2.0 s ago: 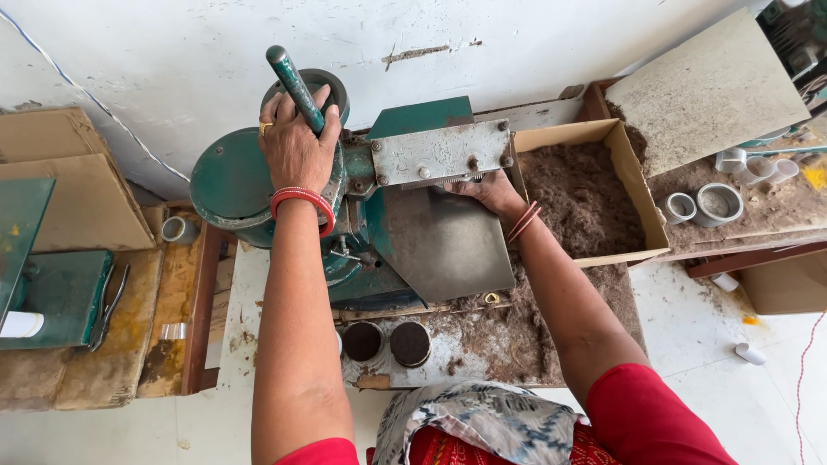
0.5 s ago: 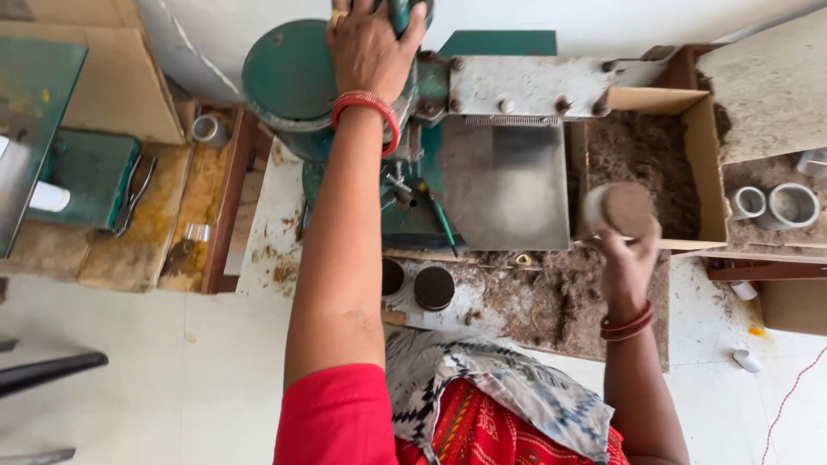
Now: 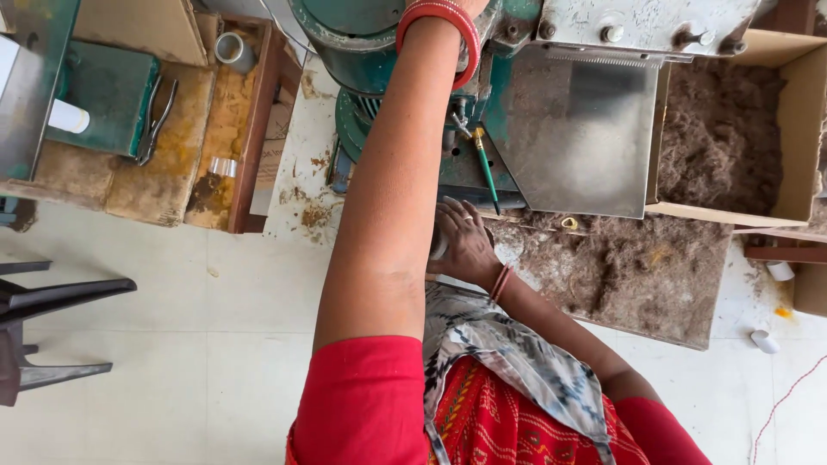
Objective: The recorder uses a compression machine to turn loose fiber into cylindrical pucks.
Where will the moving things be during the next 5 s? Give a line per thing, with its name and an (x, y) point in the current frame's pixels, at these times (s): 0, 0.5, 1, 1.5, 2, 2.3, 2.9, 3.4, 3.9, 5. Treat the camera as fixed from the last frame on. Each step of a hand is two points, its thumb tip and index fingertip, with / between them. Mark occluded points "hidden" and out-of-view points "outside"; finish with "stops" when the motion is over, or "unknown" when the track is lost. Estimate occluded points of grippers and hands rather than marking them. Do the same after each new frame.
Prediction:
grey cylindrical mold filled with brown fiber: hidden hidden (612, 177) (620, 172) (626, 163) (623, 166) (625, 164) (608, 119) (601, 95) (602, 99)
right hand: (419, 269)/(435, 207) (389, 248)/(383, 191) (546, 208)/(561, 152) (563, 203)/(608, 124) (574, 186)/(590, 137) (573, 191)/(601, 128) (577, 201)/(665, 123) (579, 159)/(620, 92) (581, 122)/(624, 72) (582, 127)/(622, 75)

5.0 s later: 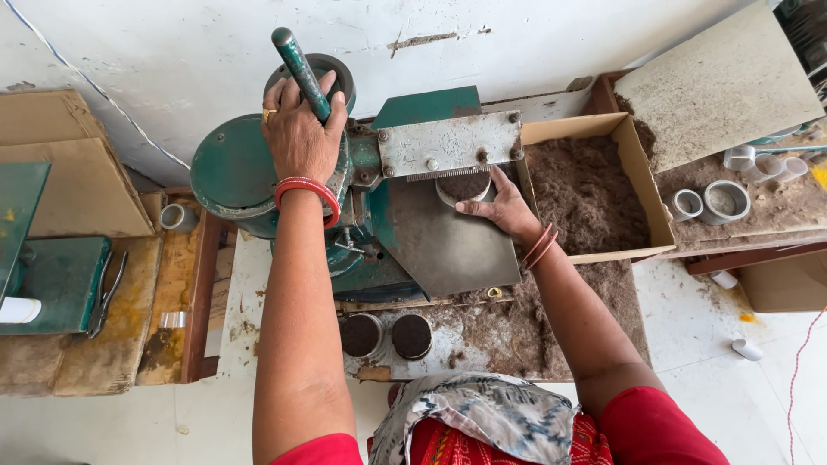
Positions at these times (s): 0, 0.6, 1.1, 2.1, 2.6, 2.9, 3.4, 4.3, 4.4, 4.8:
grey cylindrical mold filled with brown fiber: (463, 185) (466, 200) (461, 185) (465, 197) (463, 175) (467, 214) (459, 187) (466, 200) (463, 197) (457, 180)
right hand: (459, 207)/(480, 162) (467, 224)/(490, 173) (457, 210)/(480, 163) (462, 226)/(481, 173) (456, 181)/(469, 148) (472, 241)/(482, 185) (456, 214)/(469, 166) (469, 235)/(482, 175) (461, 226)/(476, 175) (455, 188)/(466, 160)

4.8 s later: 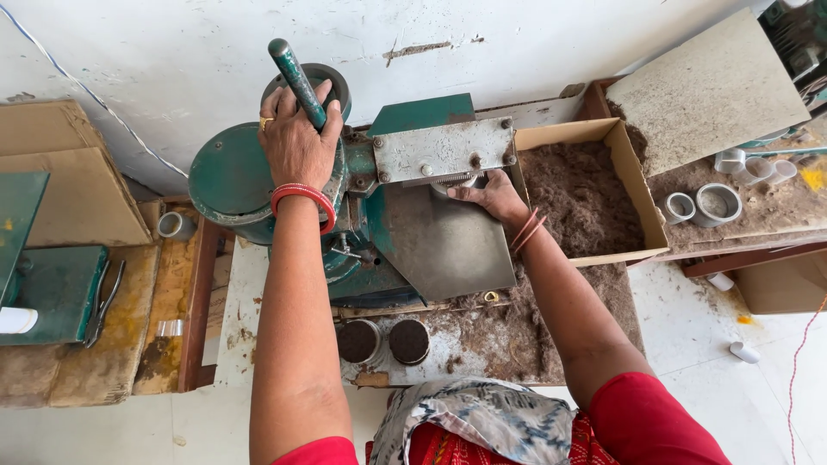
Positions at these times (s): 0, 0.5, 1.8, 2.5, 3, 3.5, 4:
grey cylindrical mold filled with brown fiber: (455, 183) (464, 217) (464, 205) (456, 180) (465, 204) (455, 182) (464, 214)
right hand: (453, 192)/(463, 164) (474, 247)/(480, 189) (470, 244)/(481, 181) (451, 187)/(459, 159) (468, 240)/(481, 180) (453, 188)/(462, 159) (473, 248)/(477, 190)

